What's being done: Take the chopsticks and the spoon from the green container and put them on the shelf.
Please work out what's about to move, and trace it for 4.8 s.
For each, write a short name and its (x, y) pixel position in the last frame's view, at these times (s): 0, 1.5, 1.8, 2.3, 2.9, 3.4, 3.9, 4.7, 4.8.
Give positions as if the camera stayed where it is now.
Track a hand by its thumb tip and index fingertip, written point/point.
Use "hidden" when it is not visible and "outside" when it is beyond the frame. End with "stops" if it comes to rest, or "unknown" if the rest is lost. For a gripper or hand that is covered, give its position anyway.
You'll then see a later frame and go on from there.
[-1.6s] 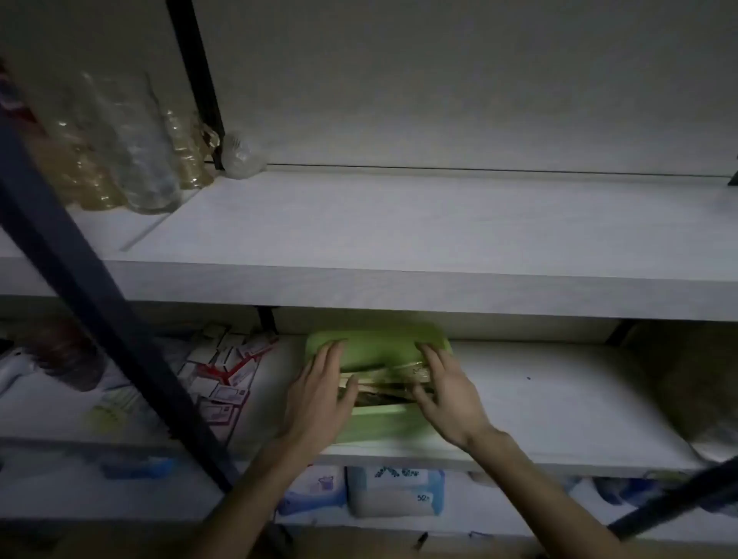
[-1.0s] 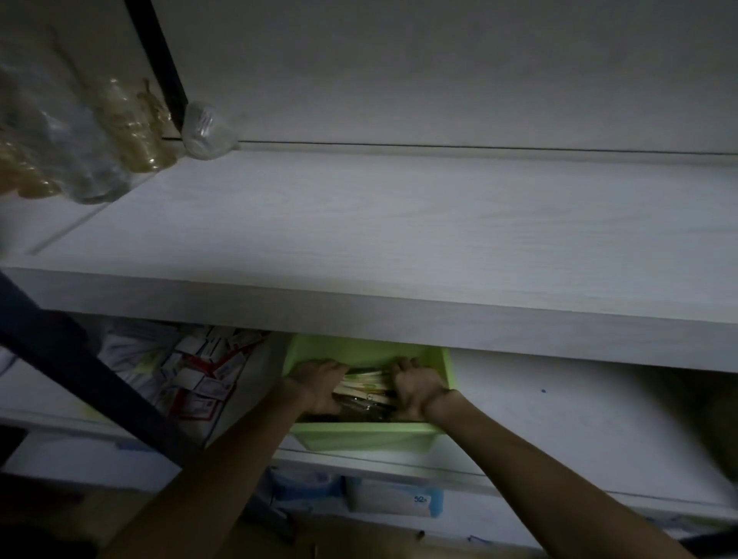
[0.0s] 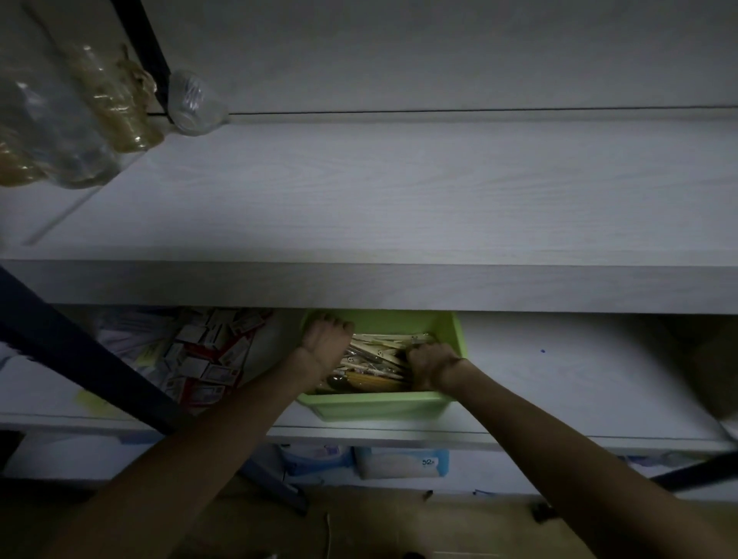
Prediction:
bundle of wooden chopsticks: (381, 352) (388, 354) (420, 340) (521, 359) outside hidden outside outside outside
wrapped spoon with a few chopsticks: (340, 363) (312, 313) (327, 326) (410, 348) outside outside outside outside outside
left hand: (330, 343)/(339, 325) (301, 327)/(279, 326) (326, 348)/(307, 361) (400, 396)/(392, 408) outside outside outside outside outside
right hand: (414, 371)/(410, 359) (427, 371)/(437, 372) (452, 372)/(461, 386) (523, 405)/(525, 420) outside unknown

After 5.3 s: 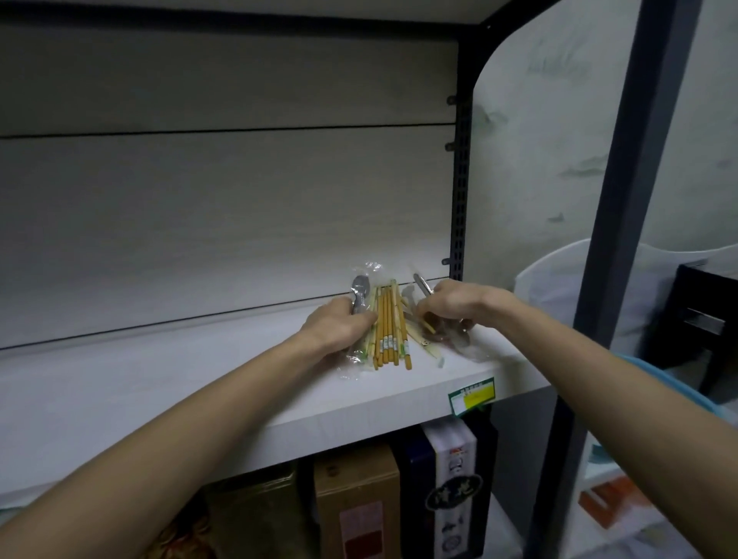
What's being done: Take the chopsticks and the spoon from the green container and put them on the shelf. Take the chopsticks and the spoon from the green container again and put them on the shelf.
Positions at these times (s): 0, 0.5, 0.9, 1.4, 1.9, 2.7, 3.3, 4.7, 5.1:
wrapped spoon with a few chopsticks: (359, 300) (364, 300) (368, 312) (355, 313) (296, 324) (200, 354) hidden hidden hidden
small bunch of wrapped spoons: (434, 302) (429, 301) (447, 303) (438, 317) (390, 319) (235, 363) (162, 380) hidden hidden
left hand: (377, 308)/(367, 323) (396, 298)/(364, 298) (394, 319)/(362, 300) (355, 313)/(353, 311) (301, 321)/(299, 317) (196, 356)/(198, 354) outside unknown
right hand: (422, 314)/(431, 325) (412, 310)/(416, 315) (429, 294)/(431, 304) (417, 309)/(417, 321) (362, 302)/(362, 310) (231, 348)/(240, 354) outside/(55, 377) unknown

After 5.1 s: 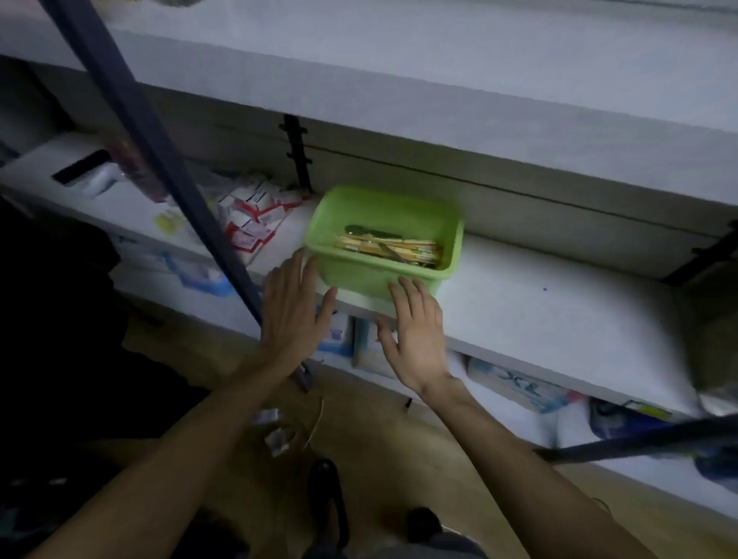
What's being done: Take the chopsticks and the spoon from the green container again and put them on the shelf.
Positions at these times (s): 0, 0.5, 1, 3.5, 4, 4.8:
bundle of wrapped chopsticks: (386, 247) (386, 247) (386, 247) (358, 195) (371, 195) (376, 238)
wrapped spoons with a few chopsticks: hidden hidden (386, 256) (409, 221) (446, 232) (499, 231)
left hand: (332, 289)/(314, 262) (387, 236)/(389, 205) (358, 257)/(370, 227) (338, 211)/(342, 201) (351, 224)/(332, 226) (363, 274)/(346, 286)
right hand: (383, 318)/(395, 287) (422, 252)/(445, 231) (406, 263)/(417, 253) (425, 241)/(435, 248) (458, 267)/(453, 279) (495, 259)/(498, 286)

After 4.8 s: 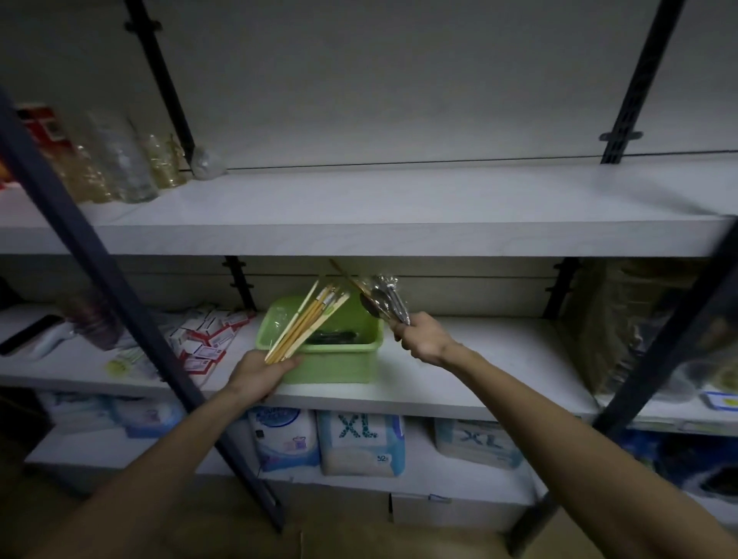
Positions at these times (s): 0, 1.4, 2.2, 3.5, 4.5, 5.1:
bundle of wrapped chopsticks: (303, 325) outside outside outside outside outside
wrapped spoons with a few chopsticks: (384, 300) outside outside outside outside outside
left hand: (301, 357)/(289, 370) outside outside outside outside outside
right hand: (392, 321)/(400, 340) outside outside outside outside outside

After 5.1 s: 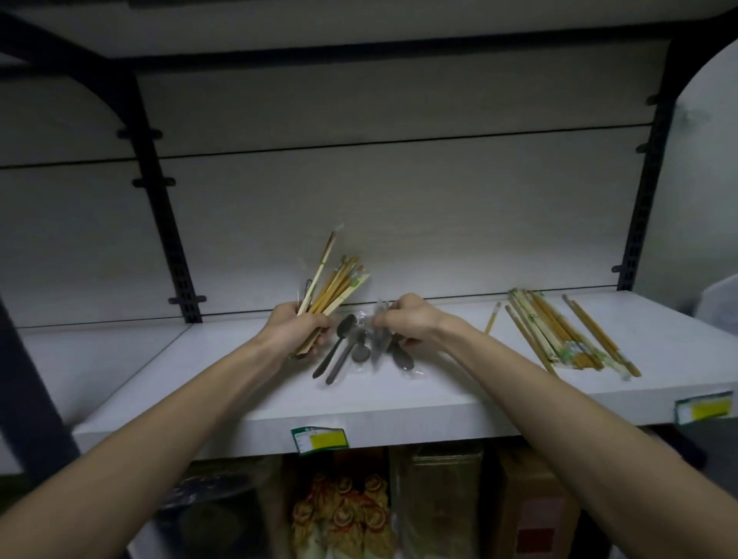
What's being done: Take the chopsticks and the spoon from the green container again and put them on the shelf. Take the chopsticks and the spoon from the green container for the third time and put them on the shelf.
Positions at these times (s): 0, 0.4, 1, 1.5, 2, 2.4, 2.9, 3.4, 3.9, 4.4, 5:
bundle of wrapped chopsticks: (330, 294) (388, 290) (476, 317) (494, 324) (492, 342) (492, 334) (521, 331) (521, 331) hidden hidden hidden
wrapped spoons with a few chopsticks: (383, 332) (361, 331) (361, 331) (361, 331) (361, 331) (361, 331) (361, 331) (361, 331) (361, 331) hidden hidden
single wrapped metal spoon: (307, 288) (362, 284) (451, 295) (451, 303) (433, 309) (424, 327) (402, 331) hidden hidden hidden hidden
left hand: (330, 321)/(326, 320) (384, 318)/(379, 311) (464, 302)/(464, 316) (459, 304)/(461, 321) (439, 314)/(433, 296) (428, 334)/(406, 336) (400, 314)/(379, 308) outside/(195, 501) outside outside outside
right hand: (370, 325)/(379, 337) (390, 270)/(390, 295) (483, 284)/(477, 299) (482, 302)/(490, 305) (483, 303)/(501, 295) (455, 322)/(463, 322) (466, 321)/(462, 302) (311, 507)/(351, 441) outside outside outside

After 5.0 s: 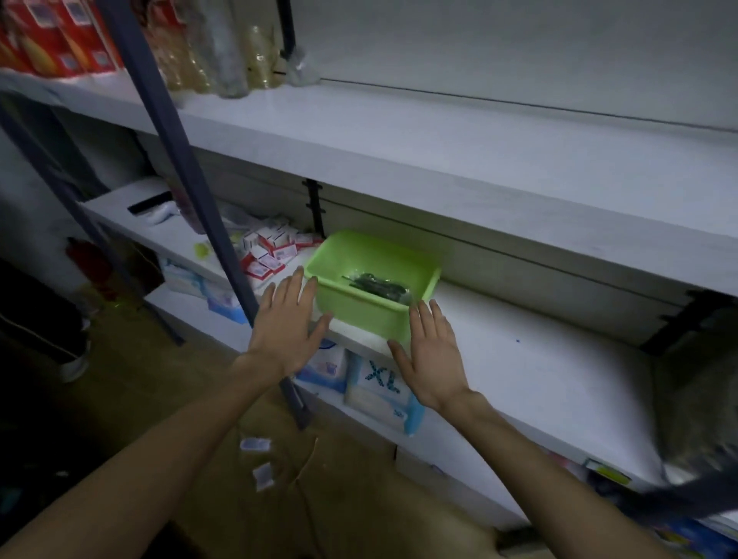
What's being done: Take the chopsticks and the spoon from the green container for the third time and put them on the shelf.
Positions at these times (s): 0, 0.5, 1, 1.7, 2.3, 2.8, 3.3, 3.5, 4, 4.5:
bunch of plastic-wrapped spoons: (378, 286) (378, 286) (378, 286) (376, 295) (376, 294) (375, 293) (380, 286) (381, 280) (380, 268) (364, 243)
bunch of metal spoons: hidden (358, 289) (358, 289) (358, 289) (358, 289) (362, 292) (363, 297) (364, 294) (366, 280) (358, 269)
left hand: (329, 310)/(311, 274) (336, 260)/(340, 239) (337, 278)/(345, 268) (349, 301)/(362, 287) (345, 299)/(362, 279) (347, 298)/(363, 278) (355, 275)/(363, 273) (354, 272)/(361, 269) (359, 264)/(361, 256) (340, 242)/(345, 238)
right hand: (394, 337)/(416, 304) (383, 290)/(401, 266) (379, 304)/(392, 295) (395, 313)/(403, 308) (387, 310)/(400, 306) (382, 309)/(400, 302) (387, 319)/(397, 300) (386, 315)/(397, 314) (389, 301)/(395, 308) (392, 287)/(404, 293)

